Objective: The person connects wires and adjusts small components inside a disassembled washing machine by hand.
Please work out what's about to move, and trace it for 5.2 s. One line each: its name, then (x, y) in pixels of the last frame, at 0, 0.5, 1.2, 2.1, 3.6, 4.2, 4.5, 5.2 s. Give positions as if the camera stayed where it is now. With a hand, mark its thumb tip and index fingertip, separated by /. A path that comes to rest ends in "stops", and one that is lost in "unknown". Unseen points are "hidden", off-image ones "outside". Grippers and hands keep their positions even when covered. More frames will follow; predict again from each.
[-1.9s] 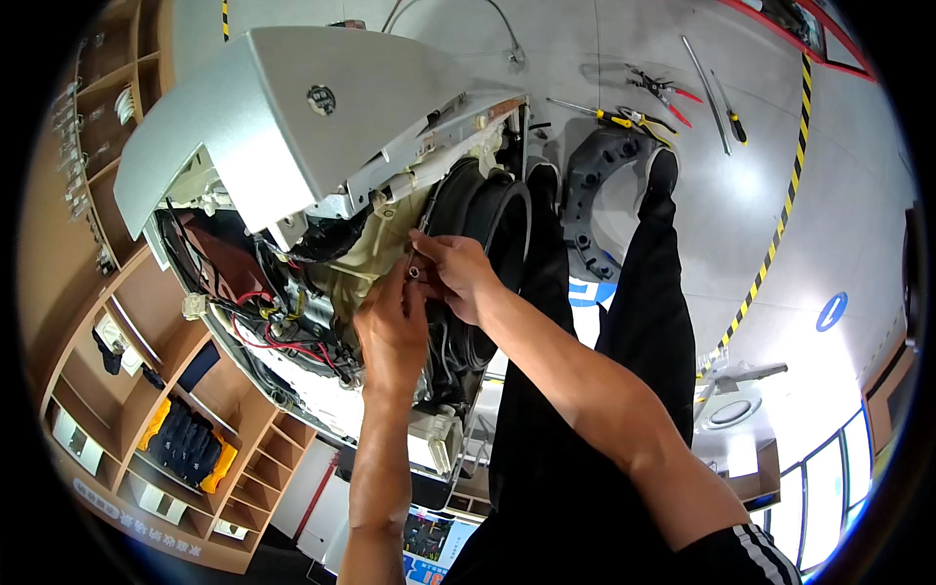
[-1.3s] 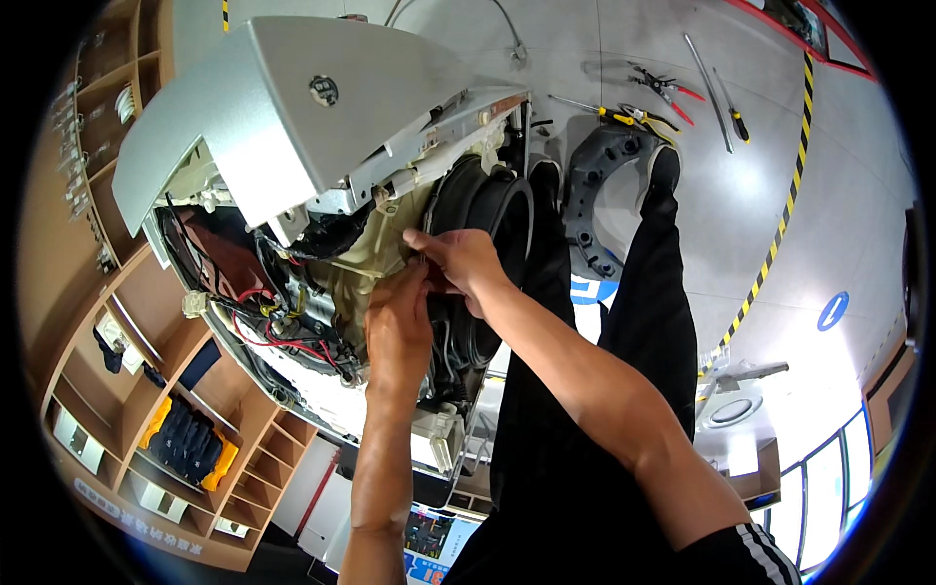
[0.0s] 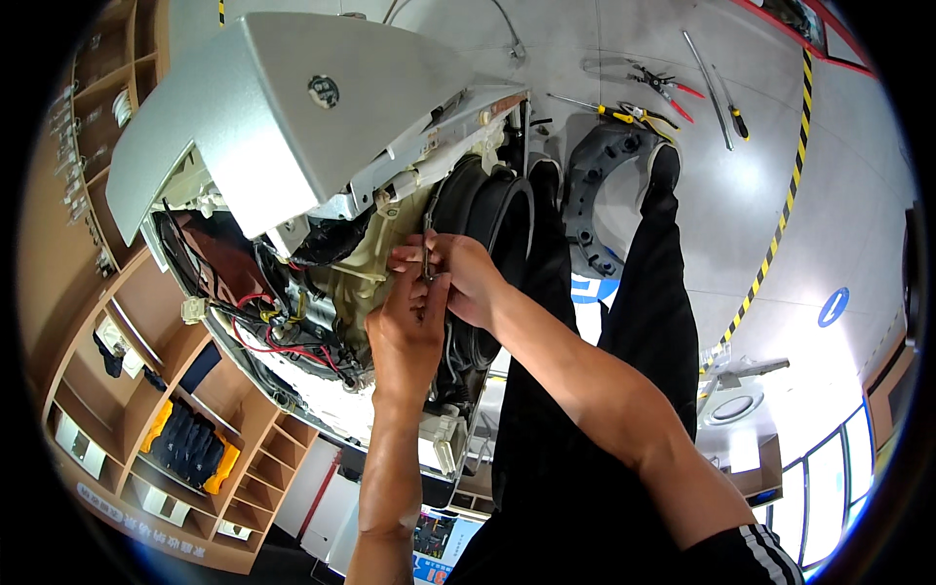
left hand: (441, 284)/(428, 263) (410, 299)/(422, 265) (421, 290)/(418, 268) (415, 278)/(413, 258) (420, 298)/(428, 260) (417, 313)/(391, 277) (417, 295)/(398, 269) (473, 321)/(422, 283)
right hand: (433, 227)/(412, 244) (414, 241)/(425, 256) (408, 238)/(416, 260) (418, 226)/(405, 244) (410, 238)/(416, 255) (426, 241)/(408, 242) (418, 240)/(411, 250) (420, 247)/(429, 259)

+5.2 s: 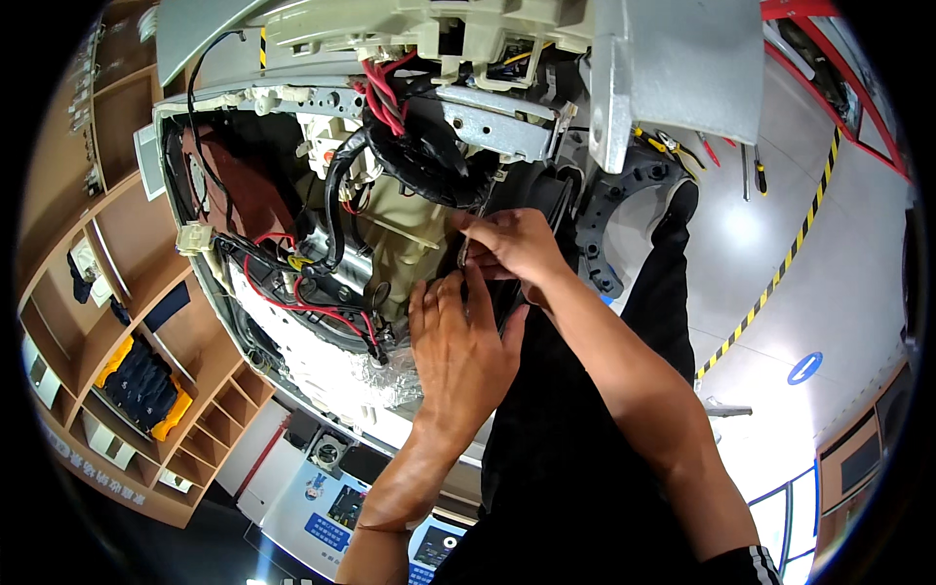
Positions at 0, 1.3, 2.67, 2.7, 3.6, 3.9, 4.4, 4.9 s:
left hand: (516, 313)/(474, 263) (533, 312)/(503, 254) (536, 323)/(488, 256) (535, 323)/(489, 256) (507, 299)/(457, 257) (512, 312)/(457, 264) (549, 314)/(463, 250) (546, 318)/(487, 244)
right hand: (466, 224)/(470, 239) (475, 212)/(473, 228) (477, 215)/(474, 229) (477, 215)/(473, 228) (485, 216)/(464, 227) (483, 218)/(467, 226) (480, 215)/(479, 230) (485, 205)/(479, 223)

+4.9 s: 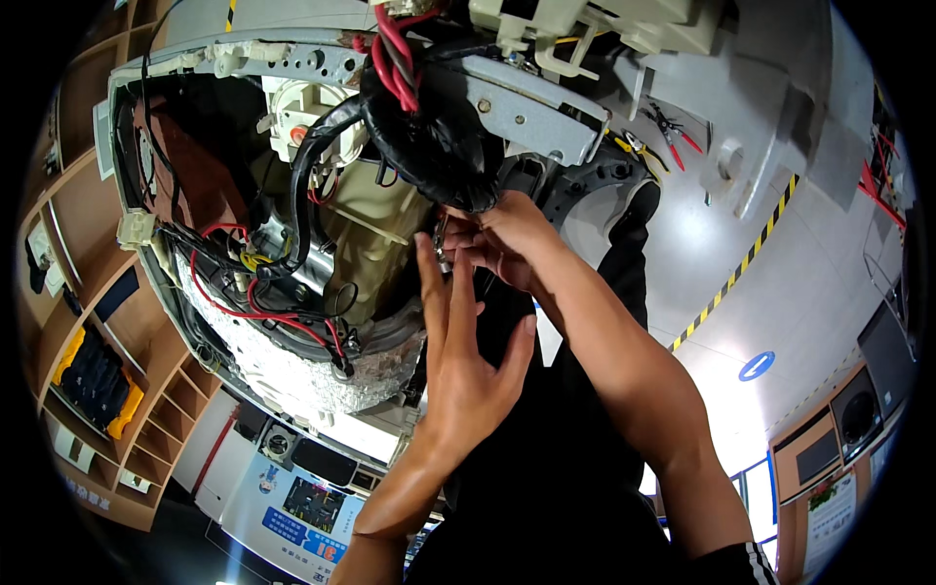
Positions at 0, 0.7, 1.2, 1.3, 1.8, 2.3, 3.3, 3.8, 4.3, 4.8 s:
left hand: (519, 322)/(460, 242) (513, 337)/(438, 265) (528, 326)/(439, 259) (531, 327)/(441, 257) (510, 321)/(427, 257) (505, 338)/(425, 266) (504, 342)/(436, 270) (511, 329)/(430, 258) (507, 329)/(420, 261) (514, 333)/(422, 265)
right hand: (453, 198)/(445, 216) (445, 211)/(437, 218) (447, 204)/(440, 217) (442, 201)/(444, 212) (443, 208)/(445, 216) (448, 195)/(437, 216) (437, 215)/(437, 220) (451, 205)/(432, 215) (448, 204)/(430, 218) (442, 200)/(427, 218)

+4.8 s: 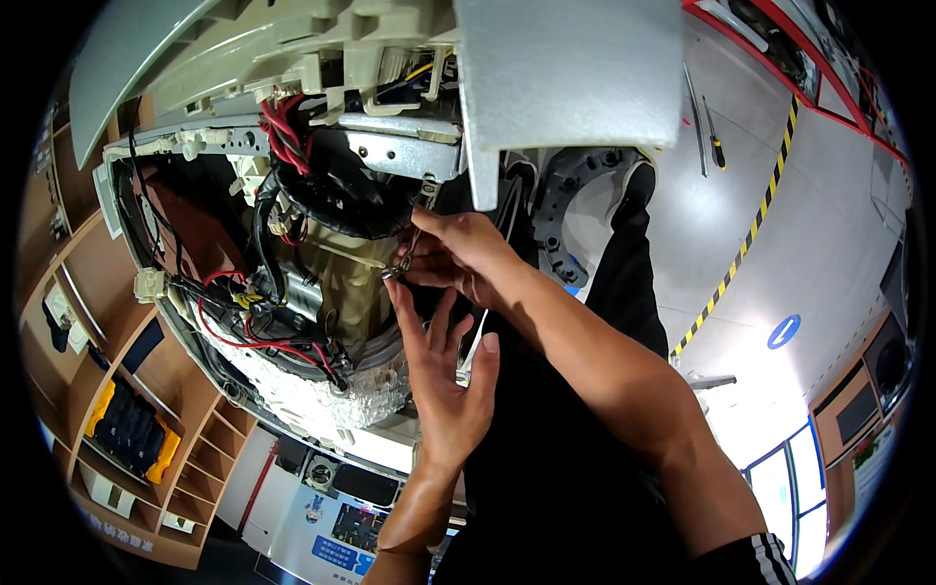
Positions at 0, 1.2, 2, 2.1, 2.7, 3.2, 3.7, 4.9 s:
left hand: (493, 336)/(402, 283) (504, 349)/(431, 293) (498, 338)/(420, 281) (499, 340)/(423, 282) (499, 338)/(420, 285) (498, 333)/(412, 279) stops
right hand: (420, 220)/(410, 239) (421, 235)/(413, 237) (418, 230)/(429, 253) (418, 227)/(423, 246) (428, 228)/(420, 236) (422, 229)/(424, 247) (428, 227)/(416, 239) (434, 223)/(418, 241)

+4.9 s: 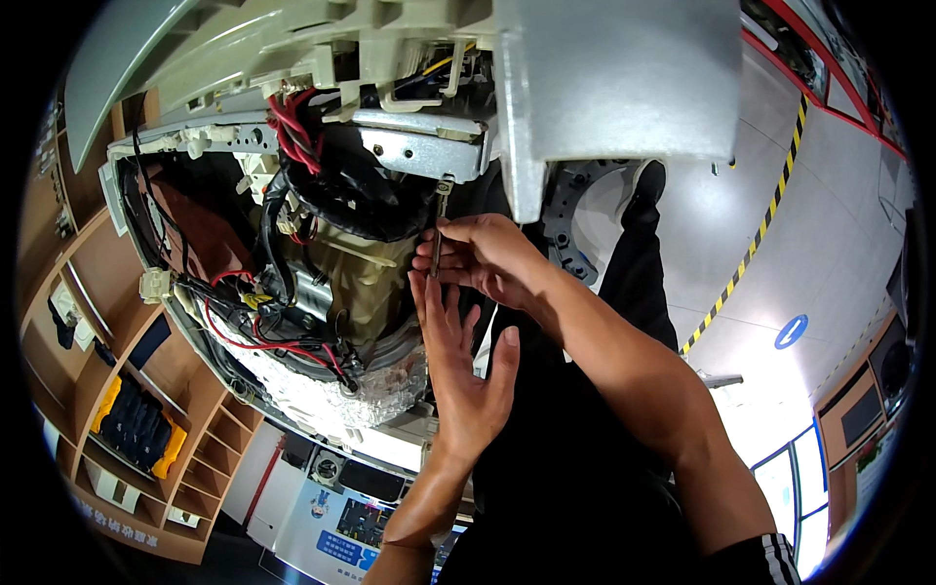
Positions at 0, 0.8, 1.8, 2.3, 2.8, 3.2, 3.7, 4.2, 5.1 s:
left hand: (515, 334)/(427, 277) (500, 325)/(430, 275) (483, 319)/(415, 275) (497, 317)/(443, 261) (437, 291)/(412, 248) (409, 274)/(395, 259) (424, 292)/(387, 254) (420, 282)/(405, 270) (425, 265)/(425, 243)
right hand: (444, 220)/(428, 239) (437, 222)/(416, 230) (446, 213)/(423, 227) (423, 217)/(428, 237) (427, 218)/(424, 240) (423, 218)/(418, 243) (417, 227)/(411, 241) (421, 212)/(415, 236) (414, 213)/(413, 241)

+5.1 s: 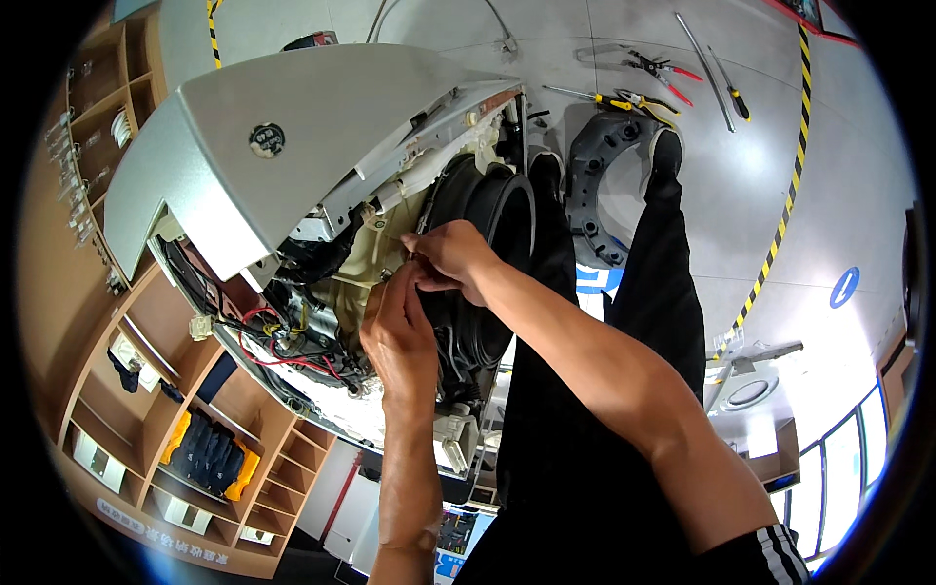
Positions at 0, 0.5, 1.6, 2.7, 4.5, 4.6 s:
left hand: (411, 283)/(408, 264) (431, 304)/(419, 279) (414, 286)/(391, 261) (411, 274)/(397, 271) (401, 277)/(392, 263) (400, 275)/(392, 259)

